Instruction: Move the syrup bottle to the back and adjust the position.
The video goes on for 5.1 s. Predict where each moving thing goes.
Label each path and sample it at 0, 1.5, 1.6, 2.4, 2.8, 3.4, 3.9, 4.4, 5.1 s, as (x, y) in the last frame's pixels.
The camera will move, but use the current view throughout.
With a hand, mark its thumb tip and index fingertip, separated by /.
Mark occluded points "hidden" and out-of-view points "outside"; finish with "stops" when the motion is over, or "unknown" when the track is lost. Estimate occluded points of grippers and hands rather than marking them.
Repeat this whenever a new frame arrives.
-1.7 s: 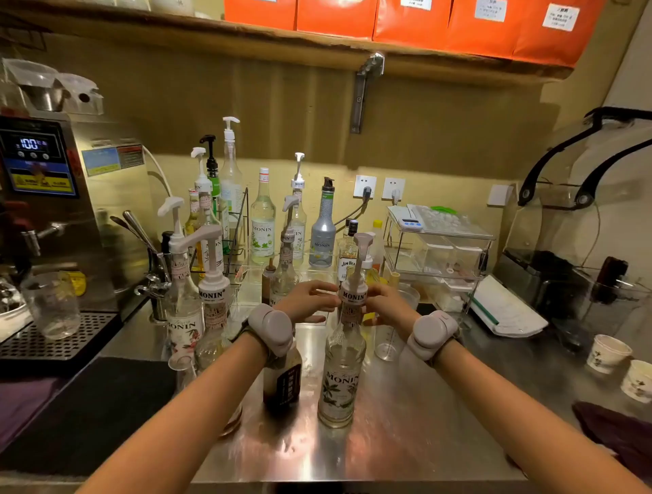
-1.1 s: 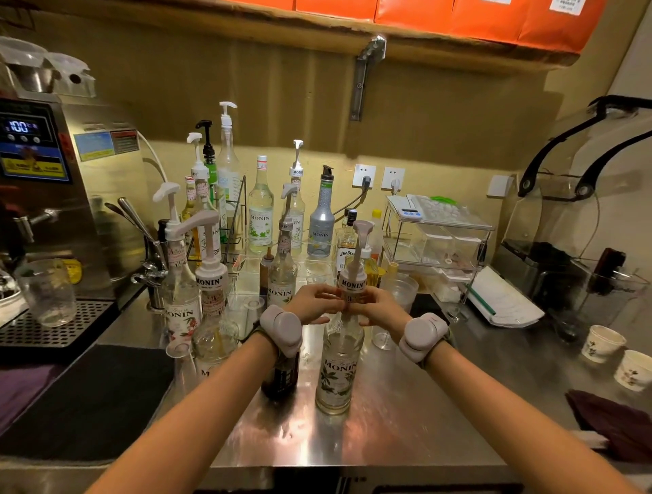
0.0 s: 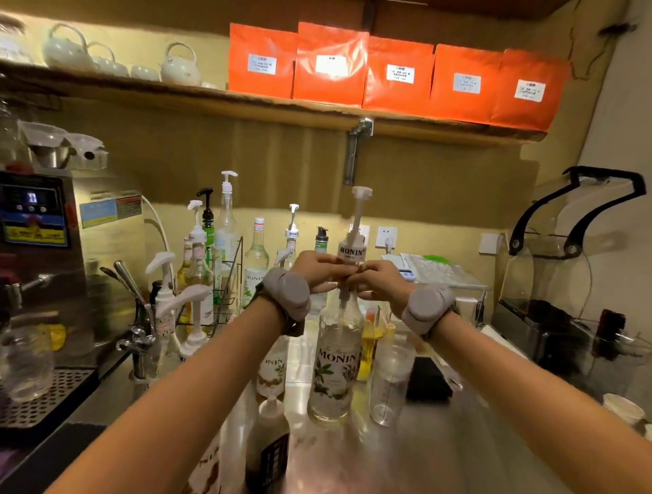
clear Monin pump bottle with leaf label: (339, 334) (330, 265) (329, 268) (324, 295) (323, 299) (321, 301) (324, 296) stops
square yellow syrup pump bottle: (368, 346) (368, 346) (368, 346) (368, 346) (368, 346) (368, 346) (368, 346) (368, 346) (358, 335)
left hand: (354, 270)/(352, 265) (338, 238)/(336, 233) (336, 242)/(333, 237) (328, 274)/(323, 270) (327, 282)/(322, 277) (325, 279)/(317, 277) (335, 270)/(329, 273) (354, 285)/(353, 287) (353, 310)/(352, 308)
right hand: (349, 284)/(349, 280) (332, 246)/(337, 239) (331, 250)/(335, 244) (324, 280)/(330, 272) (323, 286)/(328, 279) (324, 284)/(327, 280) (332, 274)/(332, 270) (358, 294)/(357, 291) (365, 320)/(371, 321)

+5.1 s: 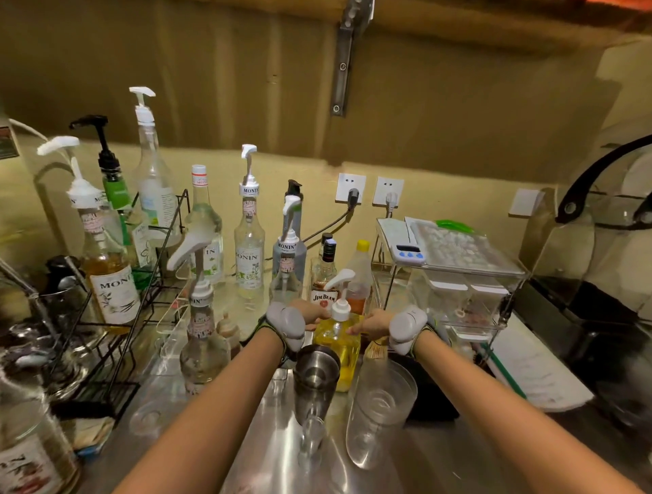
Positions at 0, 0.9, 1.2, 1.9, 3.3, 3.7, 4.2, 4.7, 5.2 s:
square yellow syrup pump bottle: (337, 341) (335, 333) (332, 326) (330, 317) (333, 309) stops
steel cocktail shaker: (316, 380) (316, 380) (316, 380) (316, 380) (315, 376) (315, 359) (311, 348) (309, 340) (309, 340)
left hand: (328, 316)/(325, 317) (321, 330)/(317, 324) (321, 322)/(317, 315) (327, 314)/(309, 299) (299, 355)/(304, 345) (297, 346)/(305, 335) (297, 338)/(301, 323) (307, 317)/(295, 307) (340, 338)/(347, 338)
right hand: (346, 330)/(357, 324) (353, 330)/(357, 327) (352, 323)/(354, 320) (344, 318)/(346, 316) (335, 354)/(339, 362) (335, 340)/(336, 345) (327, 336)/(326, 330) (335, 336)/(336, 332) (363, 349)/(368, 358)

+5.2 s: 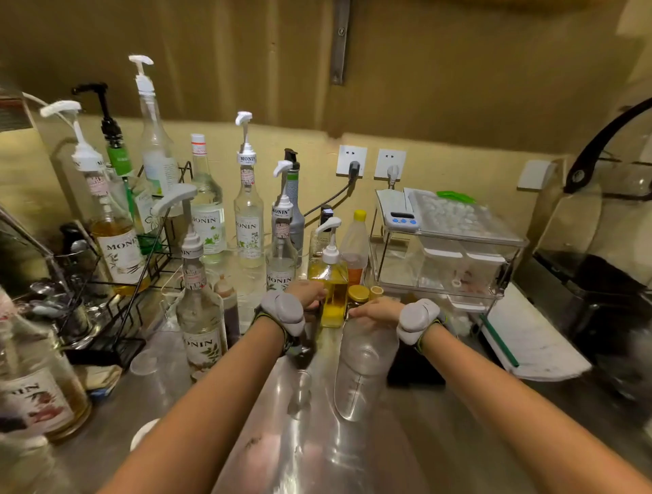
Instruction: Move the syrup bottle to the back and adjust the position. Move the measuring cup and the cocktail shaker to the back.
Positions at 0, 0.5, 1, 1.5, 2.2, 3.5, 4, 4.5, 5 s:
clear plastic measuring cup: (364, 365) (364, 367) (357, 355) (348, 316) (345, 309) (348, 304) stops
Monin pump bottle with pale syrup and nut label: (200, 318) (200, 318) (200, 318) (200, 318) (200, 318) (200, 318) (189, 336) (194, 330) (195, 331)
left hand: (326, 296)/(333, 295) (360, 320)/(355, 343) (349, 317)/(346, 345) (341, 286)/(338, 315) (343, 279)/(339, 305) (235, 281)/(231, 286) (204, 280)/(203, 282) (203, 280)/(205, 270) (211, 274)/(207, 267)
right hand: (350, 308)/(356, 318) (370, 309)/(369, 325) (364, 301)/(364, 321) (357, 280)/(362, 300) (357, 272)/(356, 293) (299, 276)/(305, 288) (212, 280)/(219, 276) (197, 284)/(194, 281) (211, 285)/(202, 280)

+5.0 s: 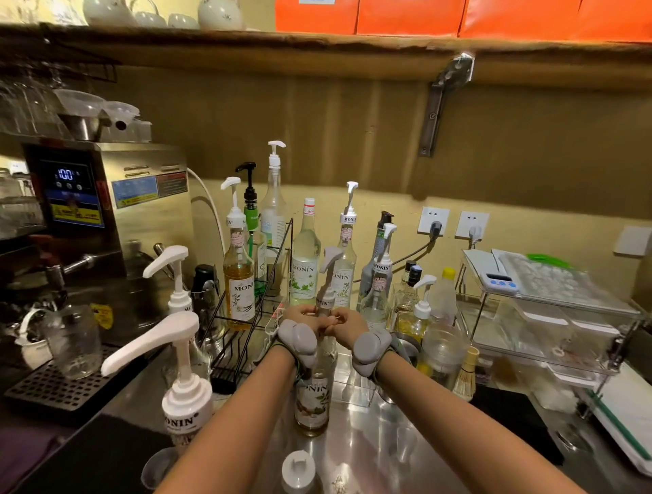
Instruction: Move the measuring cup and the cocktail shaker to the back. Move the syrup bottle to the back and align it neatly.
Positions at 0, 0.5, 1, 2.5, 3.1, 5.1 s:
Monin pump bottle with pale syrup and nut label: (316, 372) (337, 330) (342, 251) (333, 299) (334, 302) (307, 288)
left hand: (335, 321)/(329, 315) (353, 264)/(342, 257) (360, 190)/(351, 187) (341, 271)/(334, 266) (341, 274)/(332, 266) (292, 446)/(301, 458)
right hand: (330, 331)/(329, 326) (343, 280)/(347, 273) (351, 209)/(351, 201) (342, 278)/(340, 273) (338, 284)/(336, 275) (299, 442)/(299, 424)

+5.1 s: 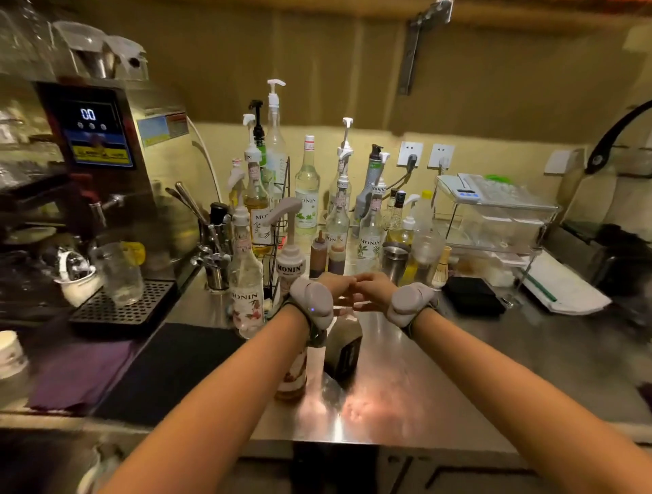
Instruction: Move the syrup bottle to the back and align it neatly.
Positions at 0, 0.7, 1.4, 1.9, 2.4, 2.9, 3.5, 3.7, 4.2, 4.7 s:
Monin pump bottle with amber syrup and brown picture label: (291, 341) (291, 341) (293, 333) (307, 260) (310, 202) (311, 184) (311, 190) (309, 199) (306, 212) (306, 223)
left hand: (357, 285)/(362, 293) (299, 297)/(294, 308) (306, 277)/(300, 273) (321, 197)/(313, 197) (323, 147)/(315, 146) (320, 133)/(311, 130) (319, 155)/(311, 150) (316, 166)/(309, 160) (311, 182)/(306, 177) (309, 197)/(306, 193)
right hand: (354, 291)/(348, 286) (295, 307)/(294, 290) (300, 291)/(300, 280) (315, 215)/(313, 207) (319, 164)/(313, 158) (318, 148)/(313, 140) (318, 163)/(315, 157) (315, 173)/(311, 166) (310, 188)/(308, 183) (310, 205)/(309, 200)

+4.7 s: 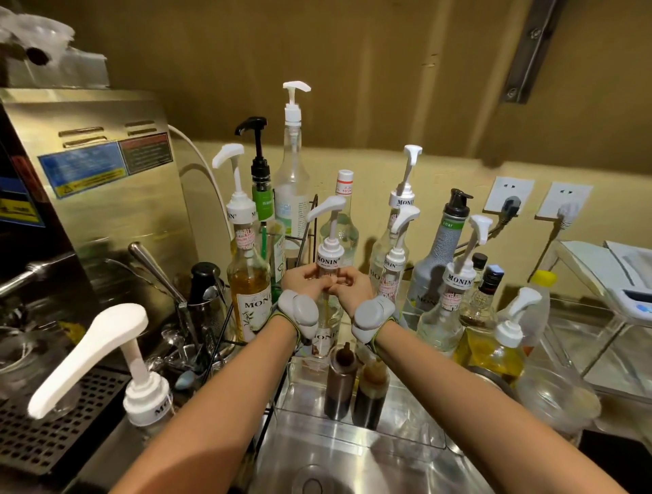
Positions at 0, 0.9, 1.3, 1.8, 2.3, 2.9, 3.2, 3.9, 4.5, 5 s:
Monin pump bottle with amber syrup and brown picture label: (325, 318) (324, 313) (313, 304) stops
Monin pump bottle with red fruit label: (153, 418) (153, 418) (153, 418) (153, 418) (153, 418) outside outside (153, 437) (204, 381) (210, 373)
left hand: (332, 279)/(328, 268) (332, 283)/(318, 277) (327, 305)/(329, 295) (290, 380)/(306, 367) (202, 436)/(228, 428) (160, 441)/(159, 442) (182, 433)/(184, 422) (184, 314)/(189, 321) (222, 308)/(220, 310) (225, 310)/(227, 310)
right hand: (334, 292)/(333, 279) (326, 298)/(336, 281) (326, 323)/(329, 304) (284, 397)/(290, 376) (214, 447)/(225, 411) (162, 454)/(183, 409) (174, 451)/(168, 434) (177, 345)/(167, 333) (224, 331)/(214, 313) (226, 327)/(228, 308)

